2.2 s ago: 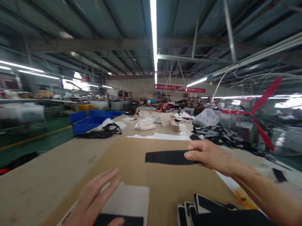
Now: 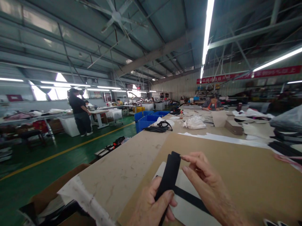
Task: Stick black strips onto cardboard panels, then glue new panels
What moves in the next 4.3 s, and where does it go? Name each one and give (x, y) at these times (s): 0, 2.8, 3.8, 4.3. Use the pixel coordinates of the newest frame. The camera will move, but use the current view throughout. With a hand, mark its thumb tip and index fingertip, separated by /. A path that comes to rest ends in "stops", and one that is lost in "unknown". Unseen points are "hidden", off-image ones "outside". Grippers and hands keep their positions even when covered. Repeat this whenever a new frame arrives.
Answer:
black fabric strip: (170, 179) (188, 194) (235, 196) (215, 198)
black fabric strip: (166, 185) (133, 185) (154, 190) (150, 214)
beige and black cardboard panel: (184, 198) (184, 198) (184, 198) outside
left hand: (174, 191)/(173, 194) (144, 186)/(140, 197) (155, 190)/(163, 190) (145, 216)/(160, 211)
right hand: (185, 167)/(181, 160) (183, 191)/(187, 204) (218, 181)/(222, 191) unknown

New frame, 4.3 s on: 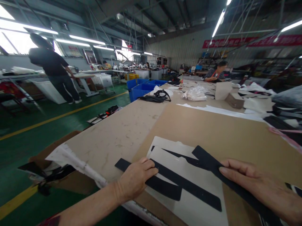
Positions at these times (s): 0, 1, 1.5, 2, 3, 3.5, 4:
black fabric strip: (216, 170) (178, 167) (178, 165) (180, 165) stops
black fabric strip: (147, 179) (148, 178) (149, 178) (145, 176) (142, 172) stops
beige and black cardboard panel: (184, 190) (179, 195) stops
left hand: (142, 181)/(158, 176) (143, 178)/(155, 163) (143, 180)/(155, 163) (140, 180)/(156, 163) (140, 172)/(156, 161) stops

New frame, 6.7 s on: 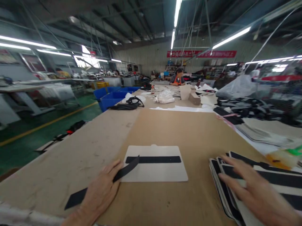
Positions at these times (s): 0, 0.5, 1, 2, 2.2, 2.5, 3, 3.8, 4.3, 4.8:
black fabric strip: (106, 181) (97, 221) (129, 193) (144, 192) (157, 190) (178, 181) (168, 167) (150, 177) (152, 174) (152, 173)
beige and black cardboard panel: (154, 164) (152, 192) (153, 197) stops
left hand: (113, 179)/(121, 166) (95, 219)/(114, 194) (145, 188)/(152, 203) (113, 189)/(114, 194) (147, 185)/(144, 198) (127, 172)/(133, 184) (122, 186)/(124, 188) (120, 186)/(124, 176) stops
right hand: (225, 173)/(223, 158) (188, 220)/(182, 195) (150, 183)/(146, 190) unknown

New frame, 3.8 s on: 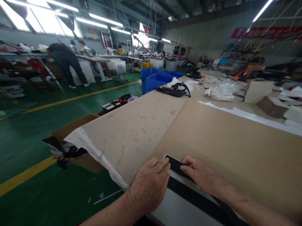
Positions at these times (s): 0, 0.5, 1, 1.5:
black fabric strip: (208, 188) (212, 186) (206, 182) (203, 179)
right hand: (183, 167)/(184, 172) (196, 178)/(191, 171) (239, 195)/(239, 196) (237, 191)/(240, 194)

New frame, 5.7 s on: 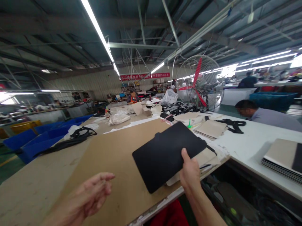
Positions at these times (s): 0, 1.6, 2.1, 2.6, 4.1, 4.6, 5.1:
beige and black cardboard panel: (168, 155) (186, 153) (187, 159) (183, 151) (180, 145) (171, 133) (172, 139)
stack of cardboard panels: (193, 166) (185, 159) (185, 157) (183, 148) (180, 143) (170, 129) (171, 134)
left hand: (115, 179)/(118, 179) (162, 159)/(158, 156) unknown
right hand: (182, 149)/(181, 147) (199, 138)/(201, 142) (193, 138)/(198, 144) (194, 138)/(196, 141) (200, 142)/(201, 140) (188, 131)/(189, 125) (186, 138)/(188, 131)

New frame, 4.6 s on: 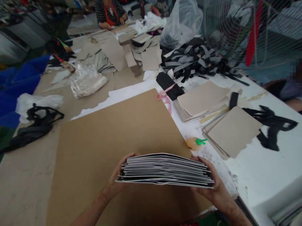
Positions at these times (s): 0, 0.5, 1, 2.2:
beige and black cardboard panel: (164, 184) (165, 178) (172, 184) (167, 186)
stack of cardboard panels: (164, 170) (165, 165) (172, 175) (168, 174)
left hand: (137, 179)/(132, 156) (142, 172)/(135, 153) (156, 167)/(151, 152) (152, 179)/(141, 157)
right hand: (195, 186)/(200, 161) (187, 178)/(194, 157) (195, 180)/(197, 164) (197, 196)/(195, 192)

